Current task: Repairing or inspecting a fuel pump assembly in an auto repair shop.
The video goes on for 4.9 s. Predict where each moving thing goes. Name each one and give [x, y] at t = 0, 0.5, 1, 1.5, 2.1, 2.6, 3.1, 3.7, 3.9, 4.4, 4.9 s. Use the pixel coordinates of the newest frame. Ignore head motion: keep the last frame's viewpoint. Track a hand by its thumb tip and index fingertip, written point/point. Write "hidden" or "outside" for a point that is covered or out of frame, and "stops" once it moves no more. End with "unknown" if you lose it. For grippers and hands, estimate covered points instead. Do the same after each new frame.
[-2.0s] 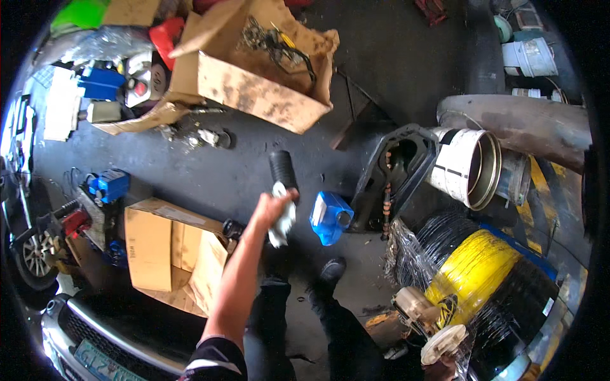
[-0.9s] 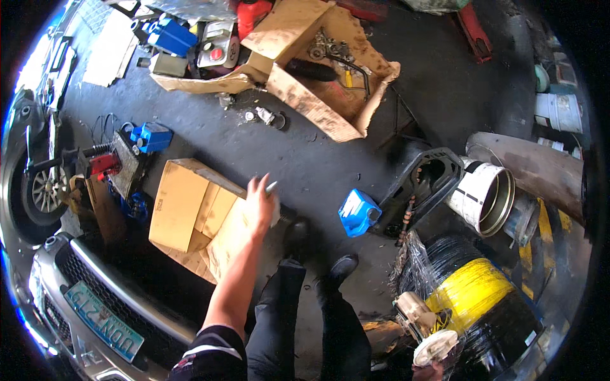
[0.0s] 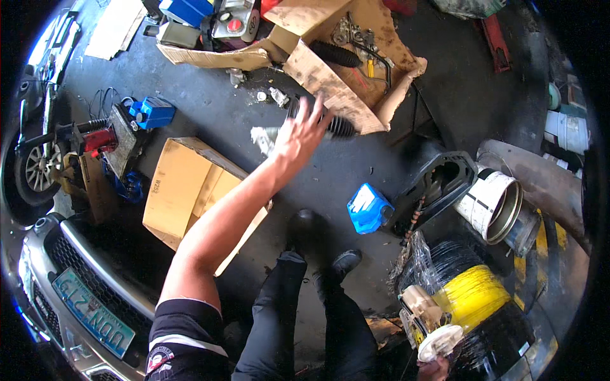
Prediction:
empty brown cardboard box: [202, 198] [200, 204] [182, 230] [194, 347] outside outside outside outside outside outside outside
fuel pump assembly with white round top: [431, 326] [443, 315] [470, 307] [498, 307] [475, 316] [387, 372] outside outside outside outside outside
crumpled whitish rag: [263, 139] [238, 241] [215, 279] outside outside outside outside outside outside outside outside
black ribbed rubber boot: [326, 121] [278, 141] [278, 141] [278, 141] [278, 141] hidden hidden hidden hidden hidden hidden
left hand: [312, 135]/[329, 112] [253, 228]/[242, 212] [220, 282]/[212, 268] outside/[175, 379] outside outside outside outside outside outside outside
right hand: [442, 357]/[441, 365] [457, 348]/[456, 352] [488, 334]/[488, 310] [512, 326]/[514, 302] [492, 322]/[489, 303] outside/[398, 365] outside outside outside outside outside

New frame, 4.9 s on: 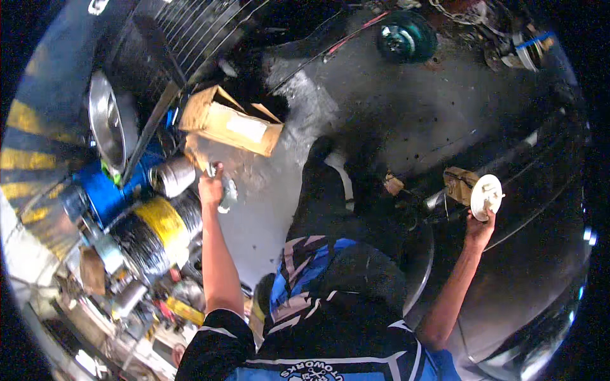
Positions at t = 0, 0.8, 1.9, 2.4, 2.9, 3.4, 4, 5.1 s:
empty brown cardboard box: [232, 124] [232, 124] [187, 176] [333, 119] [547, 84] hidden hidden hidden
fuel pump assembly with white round top: [477, 193] [468, 163] [440, 163] [489, 200] [533, 214] hidden hidden hidden
crumpled whitish rag: [227, 193] [275, 242] [181, 220] [217, 147] hidden hidden hidden hidden
left hand: [217, 165]/[211, 165] [276, 217]/[267, 204] [193, 194]/[193, 190] [233, 116]/[237, 106] unknown
right hand: [490, 207]/[485, 199] [497, 181]/[493, 170] [465, 187]/[461, 173] [494, 215]/[486, 206] [538, 225]/[528, 215] unknown

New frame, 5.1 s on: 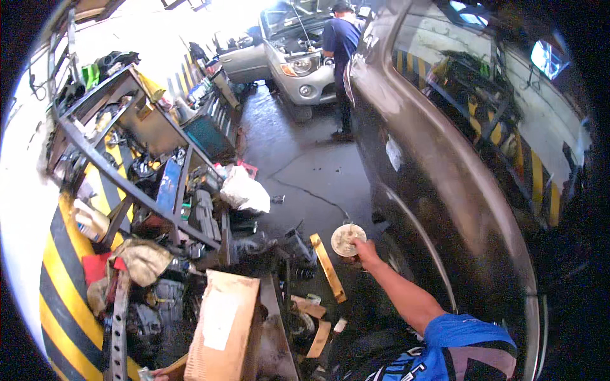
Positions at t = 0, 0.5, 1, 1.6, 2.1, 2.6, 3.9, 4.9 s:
empty brown cardboard box: [225, 327] [199, 249] [256, 183] [294, 143] [349, 142] [383, 136] [447, 85] [517, 105]
fuel pump assembly with white round top: [348, 242] [324, 163] [322, 130] [335, 103] [364, 88] [405, 69] [476, 99] [510, 116]
crumpled whitish rag: [148, 374] [116, 224] [212, 153] [269, 122] [327, 112] [370, 100] [447, 58] [514, 72]
left hand: [161, 376]/[159, 372] [123, 221]/[124, 217] unknown
right hand: [350, 239]/[351, 240] [326, 157]/[325, 162] [322, 126]/[327, 132] [339, 101]/[341, 107] [366, 87]/[366, 92] [407, 68]/[408, 73] [479, 97]/[478, 100] [511, 116]/[510, 118]

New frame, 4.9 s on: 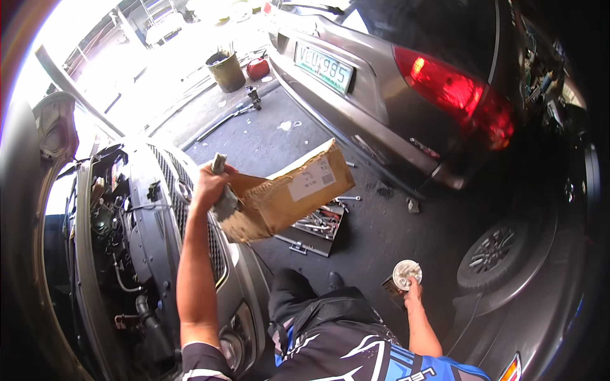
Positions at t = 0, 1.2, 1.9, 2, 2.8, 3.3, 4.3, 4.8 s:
empty brown cardboard box: [286, 193] [235, 132] [276, 123] stops
fuel pump assembly with white round top: [404, 278] [302, 162] [278, 140] [278, 141] [301, 146] [315, 141] [314, 137] [314, 142]
crumpled whitish rag: [225, 202] [212, 102] [235, 128] [235, 129] [255, 127] [255, 115] [240, 131] [262, 138]
left hand: [229, 176]/[233, 173] [218, 94]/[220, 93] [234, 120]/[239, 119] [232, 122]/[237, 121] [261, 123]/[264, 122] [264, 108]/[264, 107] [254, 131]/[253, 130] [266, 130]/[270, 127]
right hand: [410, 276]/[407, 276] [301, 149]/[300, 154] [274, 128]/[276, 133] [273, 128]/[275, 133] [296, 138]/[298, 141] [313, 136]/[313, 139] [312, 132]/[314, 135] [312, 137]/[314, 140]

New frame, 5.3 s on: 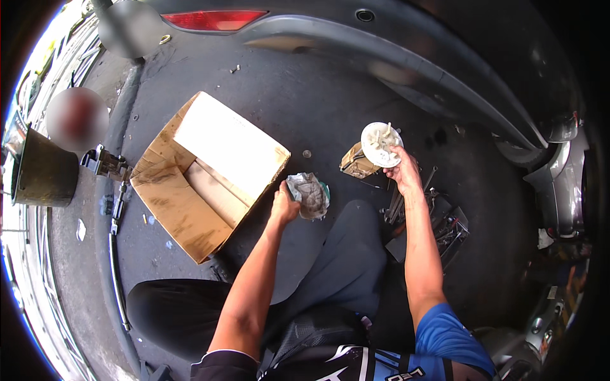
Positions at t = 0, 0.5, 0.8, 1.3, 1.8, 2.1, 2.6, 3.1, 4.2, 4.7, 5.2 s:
empty brown cardboard box: [210, 174] [210, 174] [210, 174] [223, 166] [216, 170] [195, 182] [193, 186] [210, 173] [208, 190] [223, 177] [213, 175]
fuel pump assembly with white round top: [374, 150] [344, 171] [332, 182] [341, 183] [327, 185] stops
left hand: [296, 200]/[285, 181] [214, 183]/[211, 179] [219, 220]/[218, 214] [240, 211]/[240, 208] [243, 208]/[235, 209] [170, 249]/[161, 247] [168, 252]/[146, 233] [177, 228]/[146, 219] [175, 221]/[174, 190] [188, 195]/[195, 175] [185, 186]/[194, 168]
right hand: [392, 145]/[387, 151] [359, 163]/[358, 165] [347, 176]/[344, 175] [362, 174]/[371, 147] [272, 194]/[271, 172] [241, 193]/[234, 162] [243, 173]/[231, 146] [282, 106]/[280, 104] [279, 158]/[286, 141] [322, 182]/[330, 154] [274, 194]/[280, 165]

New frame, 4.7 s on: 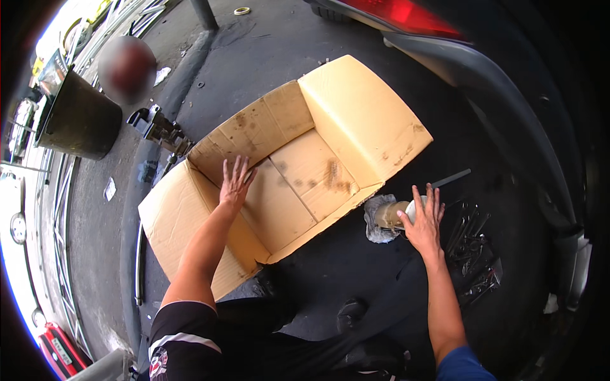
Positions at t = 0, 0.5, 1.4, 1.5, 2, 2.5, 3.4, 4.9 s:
empty brown cardboard box: [286, 176] [279, 173] [282, 161] [279, 163] [258, 161] [140, 227] [108, 297] [175, 217]
left hand: [243, 186]/[257, 167] [242, 177]/[258, 159] [225, 132]/[210, 100] [218, 136]/[208, 112] [170, 129]/[163, 124] [43, 269]/[32, 235] [151, 324]/[139, 302] [27, 259]/[22, 230]
right hand: [402, 212]/[417, 186] [353, 214]/[367, 186] [336, 210]/[348, 179] [333, 210]/[344, 178] [351, 186]/[390, 167] [274, 176]/[284, 165] [325, 193]/[318, 198] [340, 176]/[339, 172]

